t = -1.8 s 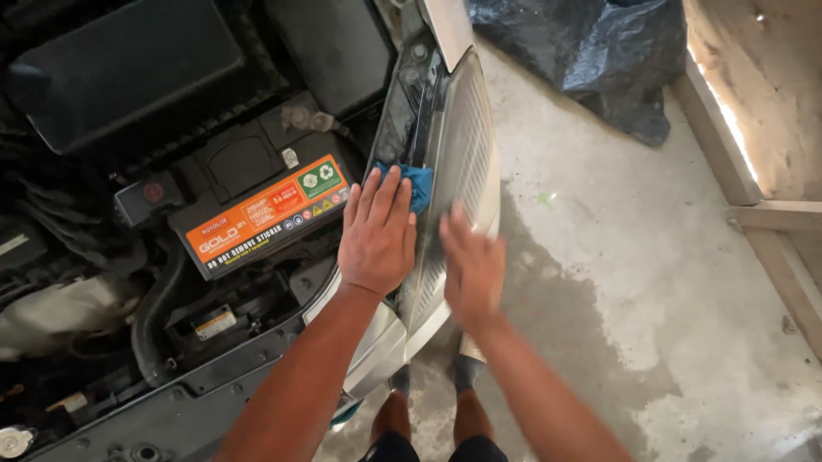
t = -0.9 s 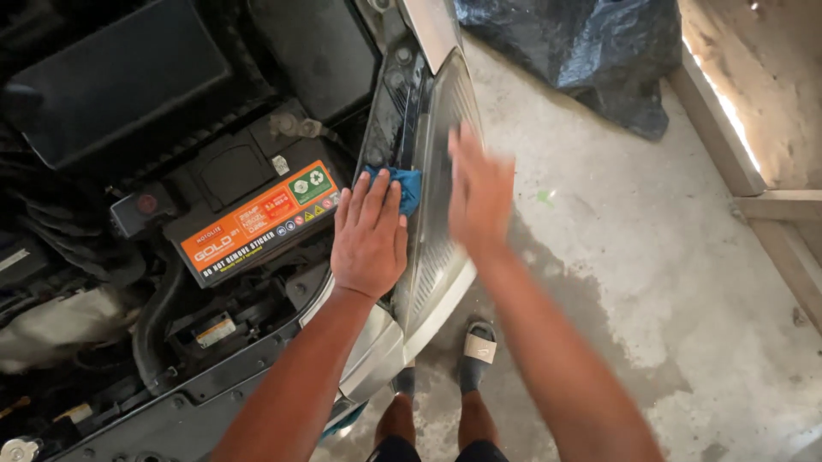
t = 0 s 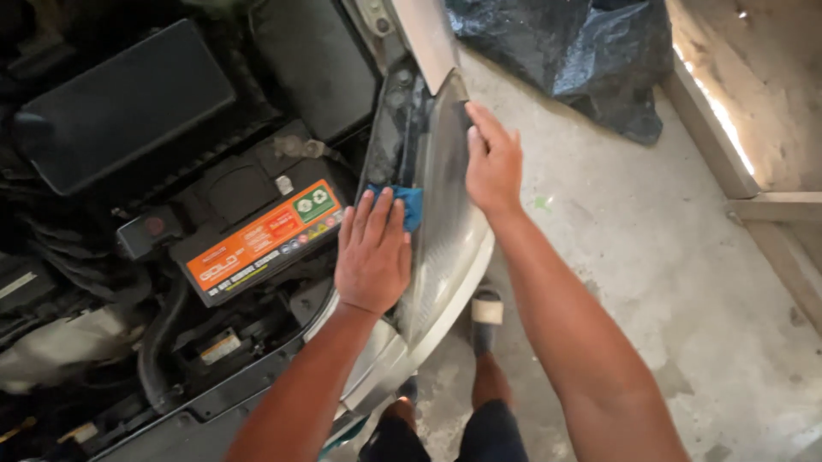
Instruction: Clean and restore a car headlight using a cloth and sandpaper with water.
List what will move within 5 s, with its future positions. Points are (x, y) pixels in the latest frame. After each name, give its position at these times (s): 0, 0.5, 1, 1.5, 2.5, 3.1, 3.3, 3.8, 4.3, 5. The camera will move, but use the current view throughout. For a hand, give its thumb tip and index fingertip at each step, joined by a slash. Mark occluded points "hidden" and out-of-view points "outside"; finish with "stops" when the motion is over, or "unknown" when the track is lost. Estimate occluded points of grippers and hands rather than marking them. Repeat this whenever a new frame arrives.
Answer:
blue cloth: (402, 205) (406, 227) (429, 143) (433, 145) (377, 247) (390, 229) stops
dark gray sandpaper: (467, 126) (503, 189) (532, 241) (552, 257) hidden hidden hidden hidden (447, 247) (460, 130)
left hand: (405, 240)/(397, 205) (420, 259)/(409, 227) (478, 167)/(468, 139) (487, 173)/(467, 150) (383, 273)/(373, 239) (391, 251)/(385, 217) stops
right hand: (476, 143)/(472, 122) (460, 163)/(455, 139) (524, 238)/(519, 217) (558, 248)/(556, 234) (440, 234)/(429, 220) (437, 197)/(418, 184) (432, 238)/(419, 225) (437, 243)/(424, 232) (449, 240)/(450, 223) (462, 164)/(454, 138)

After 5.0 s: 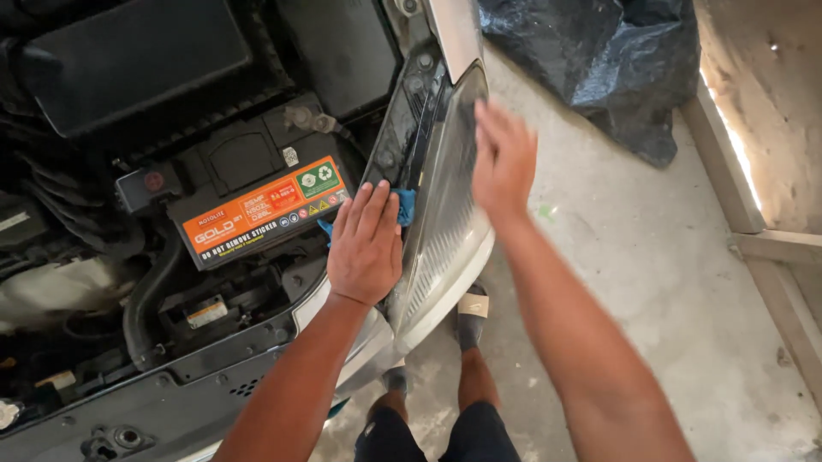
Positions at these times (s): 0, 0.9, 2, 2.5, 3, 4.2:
dark gray sandpaper: (480, 113) (471, 204) (445, 117) (438, 123) (436, 123) (468, 224)
right hand: (478, 148)/(473, 121) (473, 215)/(473, 194) (458, 170)/(443, 137) (453, 158)/(441, 130) (448, 181)/(427, 149) (467, 228)/(467, 208)

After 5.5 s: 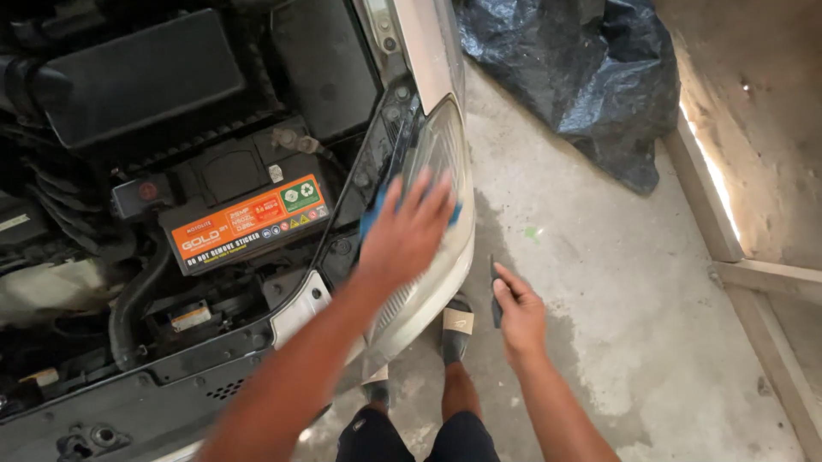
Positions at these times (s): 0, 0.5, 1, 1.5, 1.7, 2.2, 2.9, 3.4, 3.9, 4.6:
blue cloth: (383, 212) (400, 247) (362, 237) (370, 238) (373, 239) (374, 237) (375, 238) (374, 239) (373, 235) (375, 232)
dark gray sandpaper: (496, 290) (513, 249) (410, 274) (405, 263) (409, 251) (429, 235) (441, 211) (434, 213) (421, 197) (423, 280)
left hand: (433, 230)/(446, 196) (438, 282)/(454, 248) (358, 262)/(354, 230) (370, 248)/(369, 219) (371, 249)/(368, 218) (374, 247)/(370, 216) (373, 247)/(370, 217) (374, 247)/(370, 218) (373, 245)/(369, 216) (373, 241)/(367, 212)
right hand: (492, 286)/(493, 269) (515, 241)/(515, 225) (415, 280)/(414, 270) (415, 263)/(408, 252) (423, 264)/(409, 248) (433, 245)/(424, 234) (440, 221)/(441, 212) (435, 222)/(439, 207) (423, 218)/(417, 202) (422, 279)/(423, 266)

